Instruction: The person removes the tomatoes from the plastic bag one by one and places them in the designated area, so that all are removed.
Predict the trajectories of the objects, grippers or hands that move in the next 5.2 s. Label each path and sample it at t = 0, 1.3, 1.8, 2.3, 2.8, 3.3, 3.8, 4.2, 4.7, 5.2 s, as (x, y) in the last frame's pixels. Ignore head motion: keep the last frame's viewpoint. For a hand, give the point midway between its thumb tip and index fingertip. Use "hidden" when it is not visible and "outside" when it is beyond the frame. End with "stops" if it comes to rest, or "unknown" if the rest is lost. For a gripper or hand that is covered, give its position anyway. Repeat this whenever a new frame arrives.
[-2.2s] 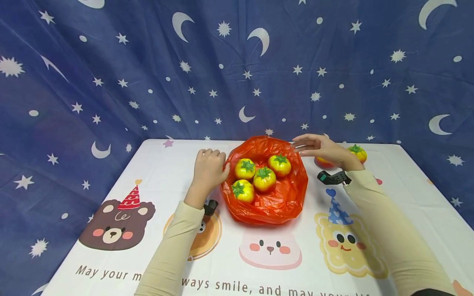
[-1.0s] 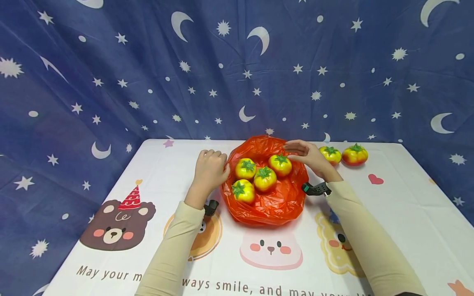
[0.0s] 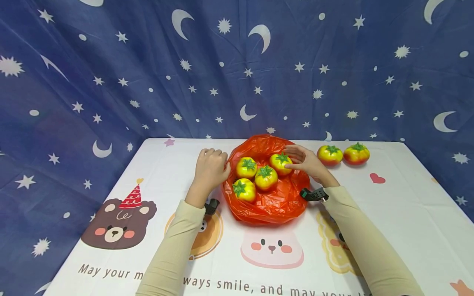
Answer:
yellow-red tomato with green stem: (281, 164) (282, 165) (282, 166) (283, 166) (282, 165) (283, 165) (284, 164) (285, 163) (286, 160) (287, 157)
right hand: (284, 156) (284, 161) (285, 163) (285, 164) (285, 165) (286, 165) (287, 164) (288, 163) (289, 160) (291, 156)

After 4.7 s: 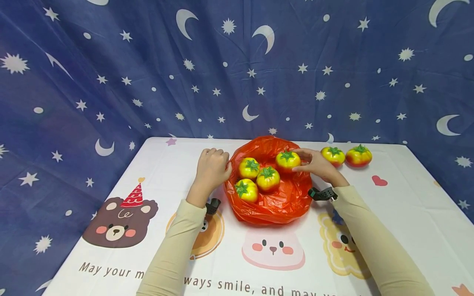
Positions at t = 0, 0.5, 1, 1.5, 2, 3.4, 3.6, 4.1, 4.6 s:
yellow-red tomato with green stem: (288, 161) (290, 157) (294, 153) (305, 151) (317, 150) (347, 151) (352, 152) (363, 153) (374, 155)
right hand: (291, 161) (293, 157) (298, 153) (309, 151) (321, 150) (352, 151) (358, 151) (368, 153) (378, 156)

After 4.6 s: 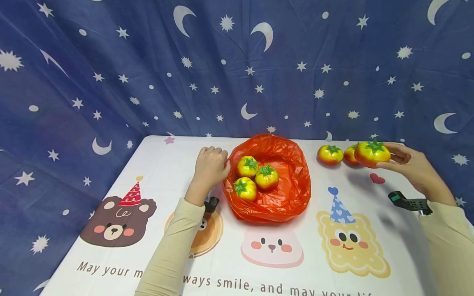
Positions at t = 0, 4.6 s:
yellow-red tomato with green stem: (372, 154) (383, 171)
right hand: (376, 154) (391, 168)

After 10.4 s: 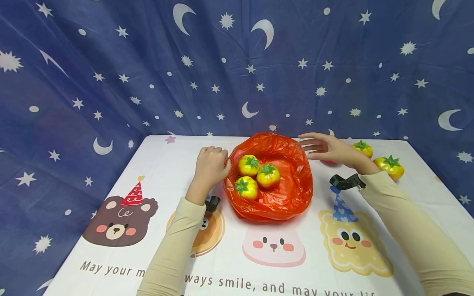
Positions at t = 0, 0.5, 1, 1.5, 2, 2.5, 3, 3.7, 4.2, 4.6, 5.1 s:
right hand: (302, 148) (290, 152) (278, 158) (271, 166) (270, 169) (270, 171) stops

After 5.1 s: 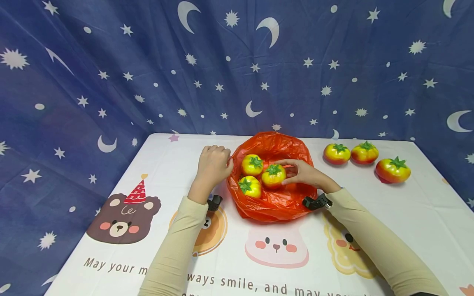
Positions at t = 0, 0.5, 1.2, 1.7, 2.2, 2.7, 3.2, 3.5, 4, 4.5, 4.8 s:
yellow-red tomato with green stem: (274, 176) (274, 176) (275, 174) (277, 171) (280, 169) (284, 164) (290, 159) (295, 157) (306, 155) (317, 154) (325, 154)
right hand: (276, 174) (277, 174) (277, 172) (280, 169) (284, 167) (288, 162) (295, 157) (299, 155) (309, 153) (322, 151) (329, 151)

